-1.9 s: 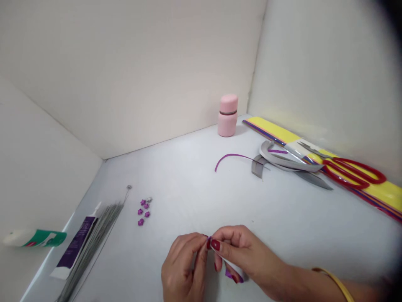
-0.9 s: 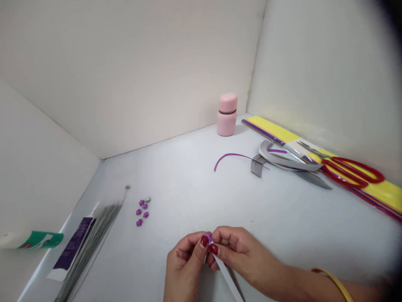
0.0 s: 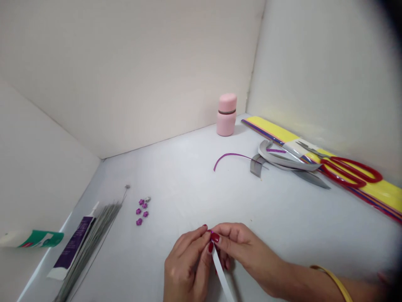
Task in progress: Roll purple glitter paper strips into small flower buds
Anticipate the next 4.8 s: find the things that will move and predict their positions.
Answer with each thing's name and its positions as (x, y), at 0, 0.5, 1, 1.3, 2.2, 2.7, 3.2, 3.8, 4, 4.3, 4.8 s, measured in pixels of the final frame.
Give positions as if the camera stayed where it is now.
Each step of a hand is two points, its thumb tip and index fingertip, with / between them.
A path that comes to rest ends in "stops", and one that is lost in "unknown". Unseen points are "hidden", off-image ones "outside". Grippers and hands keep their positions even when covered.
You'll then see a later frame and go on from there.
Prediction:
left hand: (204, 247)/(214, 237) (207, 236)/(210, 235) (203, 234)/(205, 242) (204, 241)/(207, 242) (208, 234)/(213, 244) (202, 248)/(210, 243) (205, 250)/(214, 239) (208, 241)/(211, 243) (207, 239)/(208, 242) (208, 236)/(208, 240) (207, 237)/(212, 241)
right hand: (211, 233)/(204, 250) (211, 238)/(211, 254) (207, 244)/(213, 257) (209, 241)/(211, 253) (208, 245)/(212, 251) (210, 241)/(215, 251) (211, 235)/(211, 249) (211, 236)/(213, 249) (210, 244)/(209, 248) (207, 243)/(210, 247) (212, 241)/(216, 251)

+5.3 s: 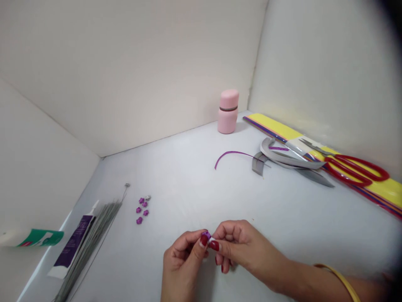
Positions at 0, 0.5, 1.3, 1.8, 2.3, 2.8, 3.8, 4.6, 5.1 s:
left hand: (207, 236)/(208, 238) (203, 247)/(213, 238) (208, 238)/(214, 246) (211, 242)/(217, 245) (205, 238)/(211, 240) (206, 248)/(215, 239) (207, 239)/(210, 237) (204, 246)/(215, 236) (211, 239)/(212, 241)
right hand: (209, 242)/(215, 251) (210, 239)/(213, 249) (211, 242)/(216, 250) (211, 243)/(216, 253) (209, 241)/(213, 248) (211, 243)/(212, 251) (209, 243)/(210, 246) (213, 234)/(212, 237) (210, 243)/(215, 246)

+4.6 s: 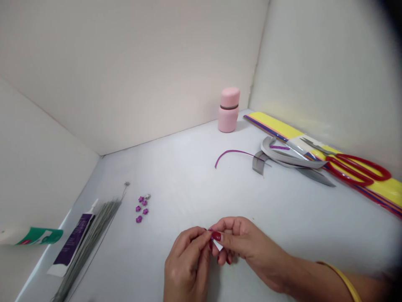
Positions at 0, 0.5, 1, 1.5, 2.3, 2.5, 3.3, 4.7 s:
left hand: (204, 245)/(215, 235) (211, 238)/(212, 240) (207, 233)/(207, 237) (210, 235)/(209, 241) (211, 235)/(210, 242) (212, 236)/(211, 242) (208, 233)/(212, 243) (212, 239)/(216, 236)
right hand: (213, 233)/(212, 236) (210, 242)/(215, 245) (212, 244)/(210, 233) (215, 246)/(207, 233) (214, 245)/(216, 252) (213, 242)/(218, 250) (210, 243)/(213, 244) (210, 236)/(216, 245)

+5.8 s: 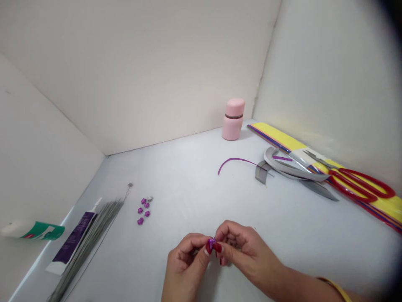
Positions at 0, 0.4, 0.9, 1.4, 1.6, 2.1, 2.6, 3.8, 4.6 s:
left hand: (213, 244)/(215, 245) (213, 243)/(210, 237) (213, 243)/(210, 239) (216, 246)/(216, 240) (214, 246)/(215, 240) (213, 243)/(212, 237) (213, 245)/(214, 239) stops
right hand: (213, 243)/(218, 248) (215, 247)/(213, 252) (214, 245)/(220, 251) (215, 245)/(222, 252) (213, 247)/(221, 248) (215, 244)/(217, 247) (213, 251)/(220, 249) (214, 249)/(221, 252) (217, 246)/(219, 253)

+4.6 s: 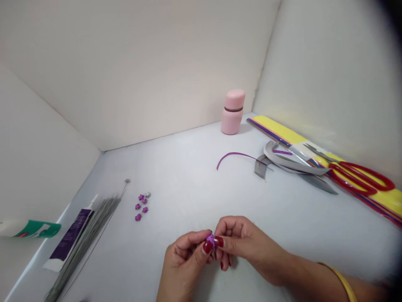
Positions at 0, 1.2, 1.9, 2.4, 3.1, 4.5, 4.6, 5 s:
right hand: (215, 241)/(217, 248) (213, 244)/(218, 258) (212, 235)/(217, 251) (213, 238)/(216, 254) (211, 239)/(215, 255) (216, 247)/(213, 254) (215, 248)/(212, 250) (217, 247)/(211, 253)

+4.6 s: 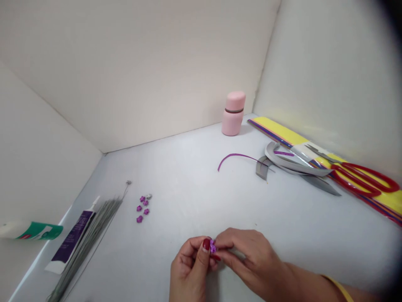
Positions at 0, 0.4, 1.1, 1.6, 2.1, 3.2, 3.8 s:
left hand: (212, 240)/(213, 244) (213, 240)/(213, 243) (214, 243)/(217, 246) (209, 250)/(217, 235) (207, 250)/(214, 239) (204, 248)/(212, 244) (199, 248)/(211, 252)
right hand: (217, 251)/(214, 253) (219, 250)/(213, 256) (210, 247)/(220, 253) (215, 237)/(219, 252) (215, 238)/(218, 252) (217, 243)/(217, 255) (213, 235)/(215, 261)

